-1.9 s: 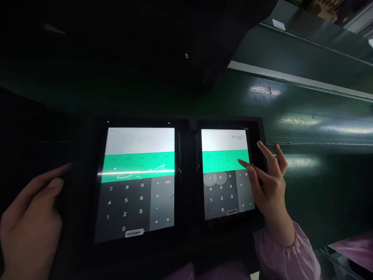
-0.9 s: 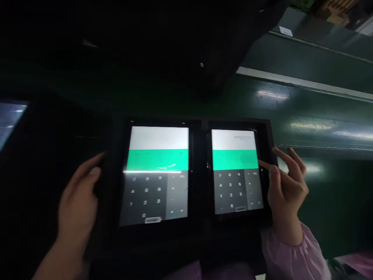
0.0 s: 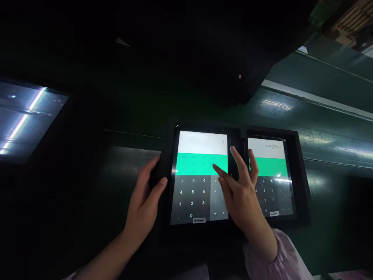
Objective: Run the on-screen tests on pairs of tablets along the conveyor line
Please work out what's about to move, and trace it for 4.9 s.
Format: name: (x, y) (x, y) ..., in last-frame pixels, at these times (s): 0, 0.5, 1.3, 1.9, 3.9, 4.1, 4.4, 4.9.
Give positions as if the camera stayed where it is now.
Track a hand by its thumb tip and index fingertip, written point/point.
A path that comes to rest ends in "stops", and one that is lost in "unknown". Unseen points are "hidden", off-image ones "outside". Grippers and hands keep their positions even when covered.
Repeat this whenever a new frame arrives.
black foam tray with two tablets: (236, 179) (237, 177) (236, 177) (233, 179) hidden hidden (222, 182) (223, 181)
left hand: (165, 174)/(160, 158) (178, 176)/(160, 155) (175, 174)/(162, 152) (168, 174)/(157, 152) unknown
right hand: (223, 177)/(214, 166) (204, 193)/(192, 183) (228, 174)/(219, 167) (228, 178)/(217, 167) (286, 178)/(275, 172) (286, 178)/(274, 171) (275, 189)/(263, 186) (287, 182)/(276, 174)

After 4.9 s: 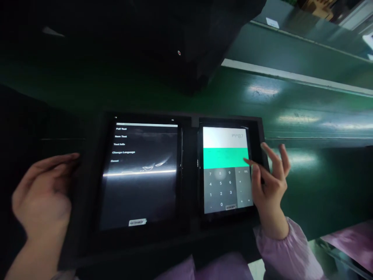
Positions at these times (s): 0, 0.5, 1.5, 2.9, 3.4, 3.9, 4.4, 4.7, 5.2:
black foam tray with two tablets: (186, 177) (186, 178) (197, 175) (191, 177) (193, 175) (197, 175) stops
left hand: (72, 170)/(65, 170) (78, 168)/(67, 169) (125, 145)/(110, 119) (110, 167)/(98, 145) (111, 170)/(100, 148) (119, 173)/(102, 145) (111, 156)/(105, 135) (113, 151)/(108, 132) (124, 135)/(114, 117)
right hand: (250, 168)/(239, 161) (250, 164)/(239, 159) (247, 157)/(237, 150) (247, 185)/(238, 182) (214, 192)/(206, 188) (232, 190)/(223, 192) unknown

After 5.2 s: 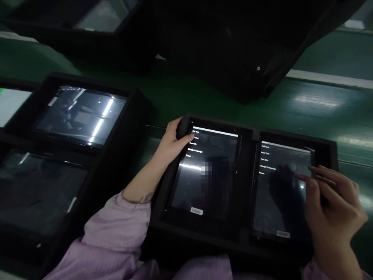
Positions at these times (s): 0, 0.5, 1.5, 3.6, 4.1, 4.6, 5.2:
black foam tray with two tablets: (246, 183) (245, 183) (251, 185) hidden hidden outside outside
black foam tray with two tablets: (58, 156) (58, 156) (58, 156) (76, 152) (63, 168) (199, 192) (225, 185)
black tablet with white label: (80, 115) (80, 115) (80, 115) (80, 115) (85, 115) (240, 164) (264, 174)
left hand: (193, 134)/(185, 118) (189, 132)/(186, 119) (176, 153)/(173, 140) outside (4, 269)/outside (100, 213)/(107, 202) (212, 167)/(199, 138)
right hand: (308, 180)/(296, 177) (292, 170)/(287, 159) (296, 189)/(286, 176) unknown

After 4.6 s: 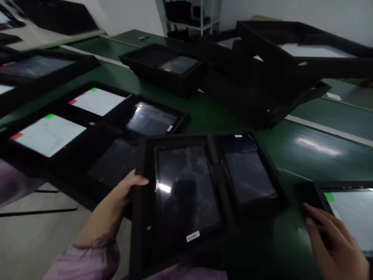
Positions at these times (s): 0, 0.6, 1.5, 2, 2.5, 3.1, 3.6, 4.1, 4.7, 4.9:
black foam tray with two tablets: (213, 187) (235, 184) (229, 185) (229, 185) (229, 185) (229, 185) (229, 185) (229, 185) (230, 187) (232, 184)
black tablet with white label: (248, 171) (266, 185) (261, 187) (261, 187) (263, 183) (262, 191) (309, 212) (280, 204) (261, 198) (268, 194)
left hand: (150, 176)/(150, 173) (225, 171)/(219, 146) (226, 150)/(223, 134) (227, 156)/(226, 135) (229, 156)/(227, 135) (228, 154)/(227, 135) (227, 154)/(227, 136) (221, 142)/(218, 131) (187, 166)/(179, 146) (189, 148)/(186, 142)
right hand: (301, 218)/(298, 206) (293, 203)/(293, 202) (281, 174)/(279, 171) (270, 173)/(271, 164) (244, 210)/(234, 211) (247, 179)/(239, 179) (320, 155)/(313, 169) unknown

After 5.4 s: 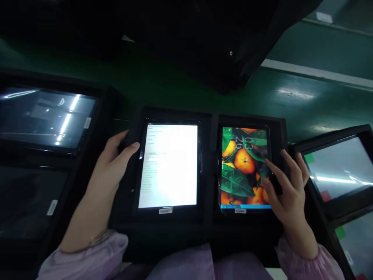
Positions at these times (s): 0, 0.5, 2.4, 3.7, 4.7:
left hand: (138, 146)/(130, 132) (137, 147)/(131, 132) (143, 152)/(125, 131) unknown
right hand: (262, 176)/(263, 159) (230, 180)/(225, 169) (258, 209)/(246, 210) (244, 197)/(236, 188) (256, 157)/(251, 148)

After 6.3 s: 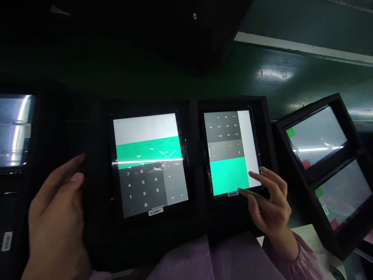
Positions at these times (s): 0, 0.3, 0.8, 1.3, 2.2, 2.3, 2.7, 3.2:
right hand: (250, 191)/(238, 191) (239, 190)/(229, 190) (237, 190)/(226, 188) (244, 127)/(234, 127) (237, 194)/(224, 191) (240, 191)/(228, 189) (241, 191)/(229, 191) (183, 169)/(175, 159)

